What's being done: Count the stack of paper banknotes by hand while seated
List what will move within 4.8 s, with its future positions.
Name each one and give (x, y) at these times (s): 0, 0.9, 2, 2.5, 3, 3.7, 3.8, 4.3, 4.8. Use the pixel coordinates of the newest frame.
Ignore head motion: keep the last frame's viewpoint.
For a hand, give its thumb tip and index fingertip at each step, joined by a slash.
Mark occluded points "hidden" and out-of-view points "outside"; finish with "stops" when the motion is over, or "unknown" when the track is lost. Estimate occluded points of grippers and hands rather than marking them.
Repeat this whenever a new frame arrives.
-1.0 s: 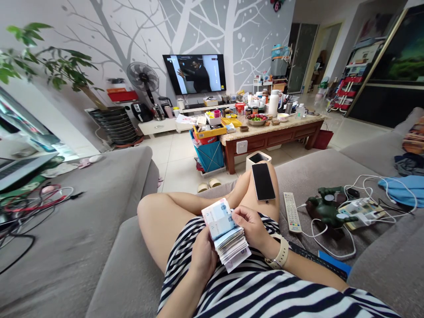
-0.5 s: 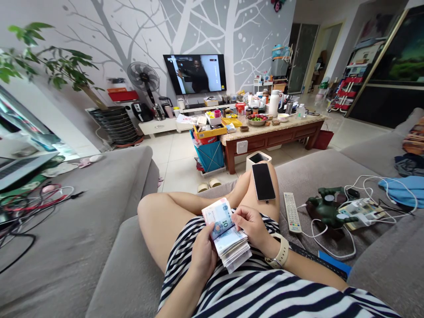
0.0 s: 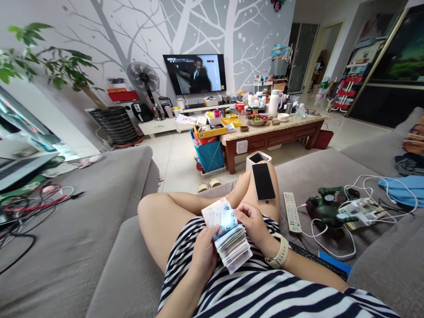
left hand: (221, 224)/(220, 233) (217, 221)/(221, 219) (217, 222)/(221, 219) (221, 224)/(222, 225) (218, 223)/(221, 222) (218, 224)/(221, 223) (218, 224)/(220, 224) (219, 225)/(220, 225) (219, 225)/(223, 223)

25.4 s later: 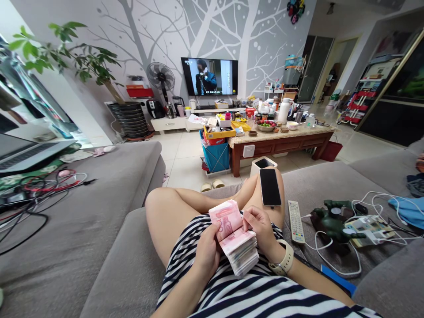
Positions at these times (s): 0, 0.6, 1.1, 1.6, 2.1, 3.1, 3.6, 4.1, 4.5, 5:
left hand: (222, 222)/(226, 222) (223, 222)/(227, 221) (221, 224)/(225, 223) (222, 226)/(225, 228) (222, 225)/(224, 227) (222, 224)/(225, 228) (222, 226)/(222, 232) (223, 225)/(225, 230) (225, 225)/(227, 228) (224, 222)/(228, 220)

